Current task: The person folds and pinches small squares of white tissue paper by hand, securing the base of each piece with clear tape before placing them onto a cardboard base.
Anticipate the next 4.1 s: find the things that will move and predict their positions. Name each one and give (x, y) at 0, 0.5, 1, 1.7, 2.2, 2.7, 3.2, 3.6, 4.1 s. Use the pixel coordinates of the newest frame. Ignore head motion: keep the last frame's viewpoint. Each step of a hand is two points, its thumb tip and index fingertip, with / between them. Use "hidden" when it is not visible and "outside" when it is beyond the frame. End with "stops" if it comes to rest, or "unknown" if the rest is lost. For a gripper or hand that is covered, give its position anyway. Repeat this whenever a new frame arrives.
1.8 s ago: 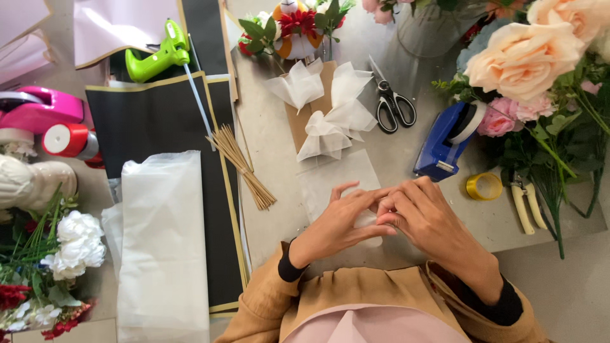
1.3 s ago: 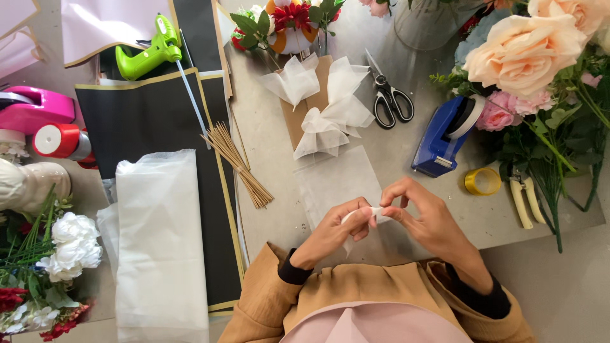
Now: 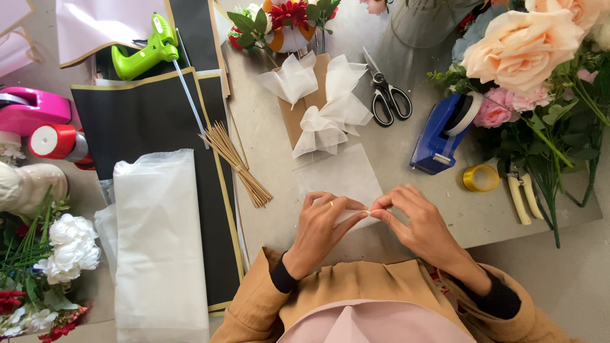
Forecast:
white tissue paper square: (355, 218) (345, 217) (350, 222) (312, 207) (324, 214) (324, 214) (322, 217) (322, 216) (344, 230)
left hand: (361, 212)/(361, 209) (361, 214)/(359, 213) (363, 213)/(363, 209) (322, 198)/(325, 200) (329, 199)/(332, 200) (326, 197)/(329, 200) (325, 197)/(327, 199) (328, 199)/(330, 199) (351, 200)/(351, 202)
right hand: (373, 213)/(376, 211) (368, 216)/(363, 210) (375, 213)/(375, 221) (458, 150)/(458, 150) (458, 164)/(456, 167) (442, 163)/(435, 163) (441, 164)/(437, 171) (426, 167)/(428, 177) (367, 216)/(366, 216)

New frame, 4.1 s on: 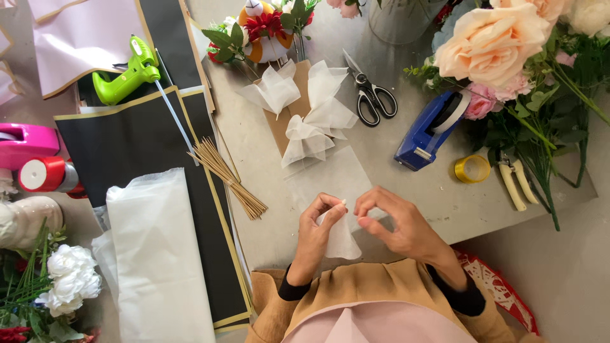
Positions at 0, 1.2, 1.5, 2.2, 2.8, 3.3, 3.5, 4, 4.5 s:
white tissue paper square: (338, 235) (350, 253) (343, 243) (332, 254) (340, 233) (325, 249) (331, 249) (335, 241) (324, 219)
left hand: (343, 205)/(343, 207) (354, 217)/(356, 219) (355, 217)/(344, 201) (357, 225)/(358, 231) (357, 224)/(352, 217) (356, 224)/(357, 231) (353, 216)/(357, 224) (351, 219)/(354, 216) (338, 219)/(350, 227)

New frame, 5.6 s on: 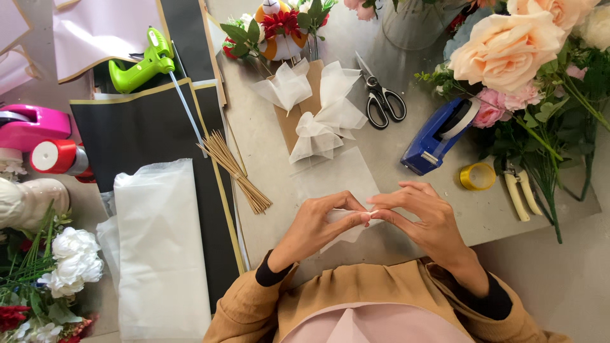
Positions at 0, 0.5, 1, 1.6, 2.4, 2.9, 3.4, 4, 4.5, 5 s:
white tissue paper square: (345, 227) (362, 215) (337, 235) (331, 209) (351, 164) (338, 180) (342, 166) (330, 175) (327, 88) (327, 88)
white tissue paper square: (335, 176) (335, 176) (335, 176) (335, 176) (335, 176) (335, 176) (335, 176) (335, 176) (335, 176) (300, 206)
left hand: (369, 217)/(368, 215) (373, 214)/(366, 205) (364, 208)/(360, 227) (356, 210)/(342, 177) (348, 187)/(327, 172) (349, 183)/(340, 179) (293, 183)/(309, 185) (340, 191)/(339, 186) (320, 108)/(289, 85) (312, 213)/(301, 213)
right hand: (375, 211)/(373, 208) (379, 207)/(378, 204) (376, 207)/(367, 207) (362, 191)/(357, 196) (376, 181)/(364, 202) (354, 208)/(355, 221) (373, 183)/(363, 205) (350, 199)/(350, 215) (323, 239)/(329, 215) (332, 213)/(333, 218)

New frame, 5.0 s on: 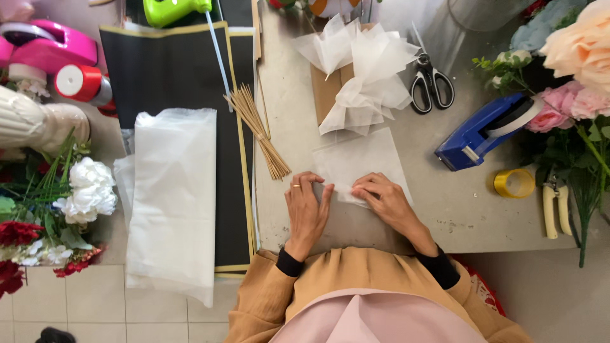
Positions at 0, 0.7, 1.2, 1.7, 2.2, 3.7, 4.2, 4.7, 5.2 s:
white tissue paper square: (360, 168) (357, 174) (526, 145) (370, 195) (342, 177) (334, 160) (328, 176) (331, 179) (335, 175)
left hand: (333, 186)/(321, 184) (343, 197)/(335, 190) (341, 198)/(334, 168) (329, 178)/(355, 165) (296, 183)/(339, 172) (306, 177)/(326, 168) (338, 185)/(338, 182) (321, 191)/(328, 189) (322, 190)/(336, 185)
right hand: (353, 189)/(352, 195) (363, 179)/(361, 188) (604, 167)/outside (323, 261)/(316, 209) (355, 210)/(340, 194) (386, 188)/(382, 191) (379, 201)/(387, 199) (390, 191)/(400, 179) (379, 191)/(398, 173)

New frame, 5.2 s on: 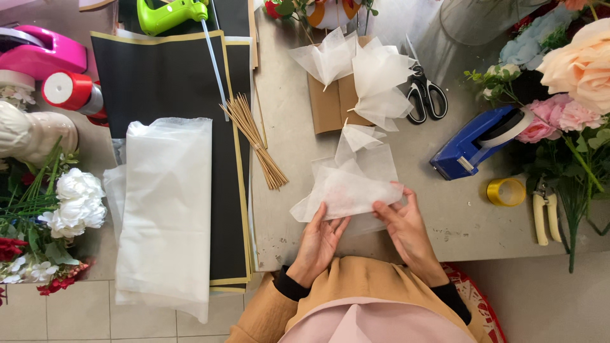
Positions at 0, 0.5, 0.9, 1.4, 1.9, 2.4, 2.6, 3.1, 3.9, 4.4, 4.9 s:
white tissue paper square: (345, 193) (352, 183) (371, 179) (388, 206) (389, 220) (381, 220) (381, 224) (379, 221) (379, 221) (361, 220) (366, 220)
left hand: (321, 202)/(335, 196) (332, 195)/(349, 183) (342, 205)/(336, 183) (411, 218)/(413, 188) (385, 257)/(395, 198) (410, 220)/(415, 204) (403, 215)/(397, 226) (396, 208)/(399, 212) (384, 211)/(386, 206) (378, 215)/(378, 212) (377, 214)/(375, 214)
right hand: (378, 203)/(396, 183) (359, 202)/(359, 199) (395, 189)/(415, 178) (400, 225)/(409, 224) (430, 205)/(425, 198) (405, 209)/(412, 210) (404, 206)/(409, 209) (409, 201)/(405, 197) (398, 209)/(397, 218) (386, 214)/(384, 214) (386, 211)/(382, 217)

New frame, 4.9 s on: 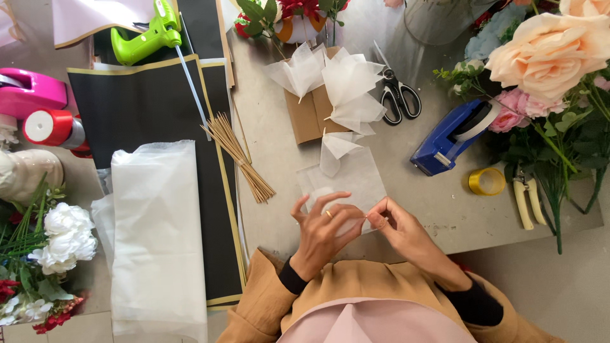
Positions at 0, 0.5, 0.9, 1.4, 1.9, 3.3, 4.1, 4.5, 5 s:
white tissue paper square: (353, 225) (318, 216) (320, 217) (322, 216) (347, 226) (342, 241) (342, 252) (344, 260) (359, 239)
left hand: (362, 218)/(360, 218) (322, 195)/(326, 195) (328, 198)/(329, 200) (330, 200)/(332, 200) (359, 202)/(358, 203) (369, 228)/(368, 226) (370, 236)/(371, 230) (376, 237)/(380, 245) (368, 217)/(365, 214)
right hand: (372, 214)/(369, 219) (452, 157)/(449, 157) (458, 160)/(455, 164) (430, 172)/(437, 180) (374, 216)/(377, 215) (368, 226)/(367, 222) (380, 227)/(375, 231) (372, 242)/(378, 239) (375, 214)/(374, 210)

